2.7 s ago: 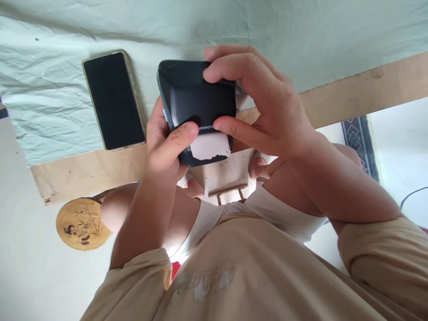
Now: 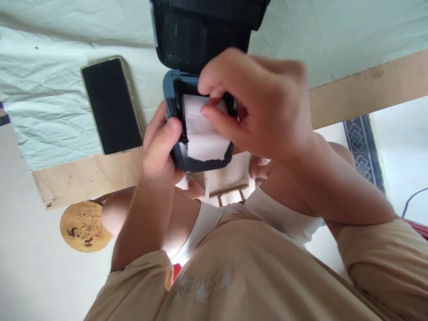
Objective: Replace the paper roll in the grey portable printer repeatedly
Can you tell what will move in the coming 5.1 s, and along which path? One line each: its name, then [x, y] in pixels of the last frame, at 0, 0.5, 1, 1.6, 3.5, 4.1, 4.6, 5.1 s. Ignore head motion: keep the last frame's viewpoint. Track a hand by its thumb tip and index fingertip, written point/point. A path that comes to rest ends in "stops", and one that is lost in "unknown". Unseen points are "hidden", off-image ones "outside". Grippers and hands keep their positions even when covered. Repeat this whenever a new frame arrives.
grey portable printer: [199, 116] [201, 116] [194, 113] [195, 111] [183, 111] [184, 110] [194, 111] [190, 115]
thin paper roll with wide black core: [202, 116] [205, 117] [335, 13] [298, 51] [293, 64] stops
white paper roll with narrow core: [240, 89] [240, 89] [240, 89] [240, 89] [197, 99] [189, 116] [198, 114] hidden
left hand: [172, 115]/[194, 101] [173, 118]/[194, 103] [161, 110]/[186, 99] [161, 107]/[190, 98] [165, 111]/[182, 106] [176, 123]/[177, 105] [198, 138]/[180, 90] [191, 138]/[170, 84]
right hand: [214, 96]/[206, 93] [219, 124]/[205, 102] [298, 28]/[283, 23] [270, 74]/[291, 41] [197, 114]/[194, 99] [197, 141]/[199, 146] unknown

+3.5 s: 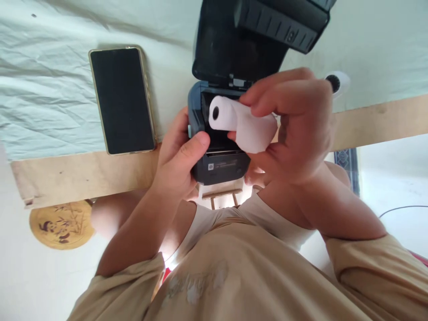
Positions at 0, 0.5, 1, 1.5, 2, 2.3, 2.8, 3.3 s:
grey portable printer: [219, 127] [222, 126] [227, 127] [226, 132] [228, 135] [229, 134] [227, 135] [223, 133]
white paper roll with narrow core: [239, 119] [226, 133] [231, 130] hidden hidden hidden hidden hidden
left hand: [207, 128]/[215, 118] [215, 141]/[212, 119] [228, 156]/[215, 102] [226, 157]/[209, 96] [229, 149]/[217, 105] [227, 146]/[218, 108] [183, 111]/[212, 92] [180, 111]/[212, 109]
right hand: [235, 133]/[238, 119] [232, 161]/[228, 164] unknown

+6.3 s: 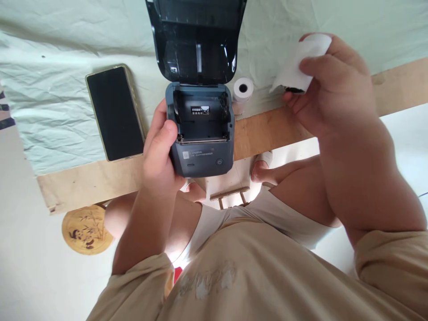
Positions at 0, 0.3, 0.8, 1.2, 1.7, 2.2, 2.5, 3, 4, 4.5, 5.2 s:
grey portable printer: [201, 123] [201, 123] [201, 123] [203, 122] [201, 128] [202, 127] [203, 128] [198, 126] [198, 129] [198, 128] [196, 131]
thin paper roll with wide black core: [304, 62] [294, 64] [298, 64] [265, 83] [202, 119] [199, 128] [206, 131] hidden hidden hidden hidden
left hand: [168, 118]/[185, 96] [169, 118]/[185, 95] [169, 120]/[183, 97] [173, 120]/[185, 96] [178, 126]/[186, 98] [206, 148]/[188, 98] [206, 152]/[188, 93] [206, 151]/[185, 105] [193, 143]/[187, 99] [193, 140]/[188, 100] [163, 125]/[186, 109]
right hand: [298, 70]/[300, 46] [302, 65]/[296, 48] [308, 50]/[296, 45] unknown

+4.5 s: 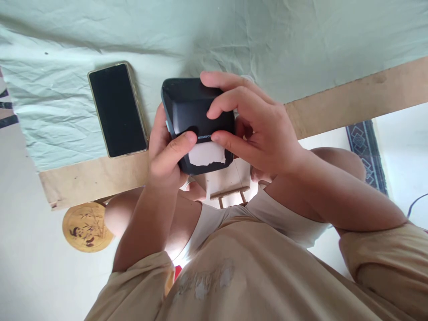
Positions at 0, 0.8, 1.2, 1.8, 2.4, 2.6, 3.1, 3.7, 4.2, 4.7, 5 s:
thin paper roll with wide black core: hidden hidden hidden hidden [206, 124] [207, 122] [218, 129] [317, 50] [287, 64] [291, 57] [291, 57]
left hand: [193, 135]/[189, 97] [164, 120]/[187, 104] [156, 110]/[186, 101] [163, 112]/[189, 104] [165, 109]/[190, 95] [172, 113]/[192, 94] unknown
right hand: [222, 133]/[212, 124] [223, 134]/[208, 141] [224, 134]/[209, 140] [220, 143]/[210, 142] unknown

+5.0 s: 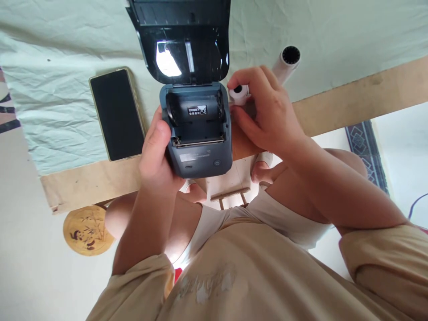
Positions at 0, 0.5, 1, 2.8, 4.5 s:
grey portable printer: [197, 123] [196, 124] [202, 123] [206, 127] [199, 127]
white paper roll with narrow core: [239, 94] [250, 94] [217, 103] [210, 132] hidden
left hand: [159, 119]/[186, 95] [159, 119]/[182, 91] [174, 120]/[190, 101] [210, 163]/[179, 88] [174, 158]/[168, 86]
right hand: [241, 110]/[227, 91] [243, 98]/[238, 72] [232, 115]/[223, 109] [248, 96]/[261, 9] [221, 138]/[214, 76]

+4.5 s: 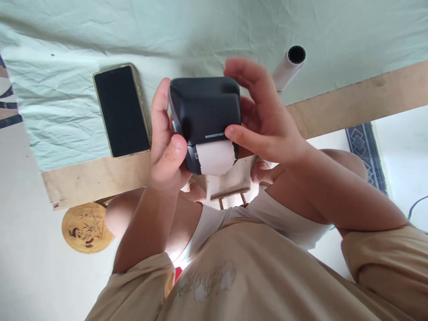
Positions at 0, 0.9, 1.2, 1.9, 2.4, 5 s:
grey portable printer: [205, 124] [206, 126] [207, 126] [207, 126] [208, 127] [214, 124]
left hand: [181, 153]/[176, 82] [177, 137]/[175, 83] [170, 119]/[179, 85] [170, 116]/[177, 85] [175, 119]/[176, 84] [189, 117]/[195, 85]
right hand: [228, 135]/[222, 73] [230, 135]/[223, 77] [234, 122]/[223, 78] [233, 123]/[222, 79] [234, 123]/[220, 78] [327, 66]/[313, 70]

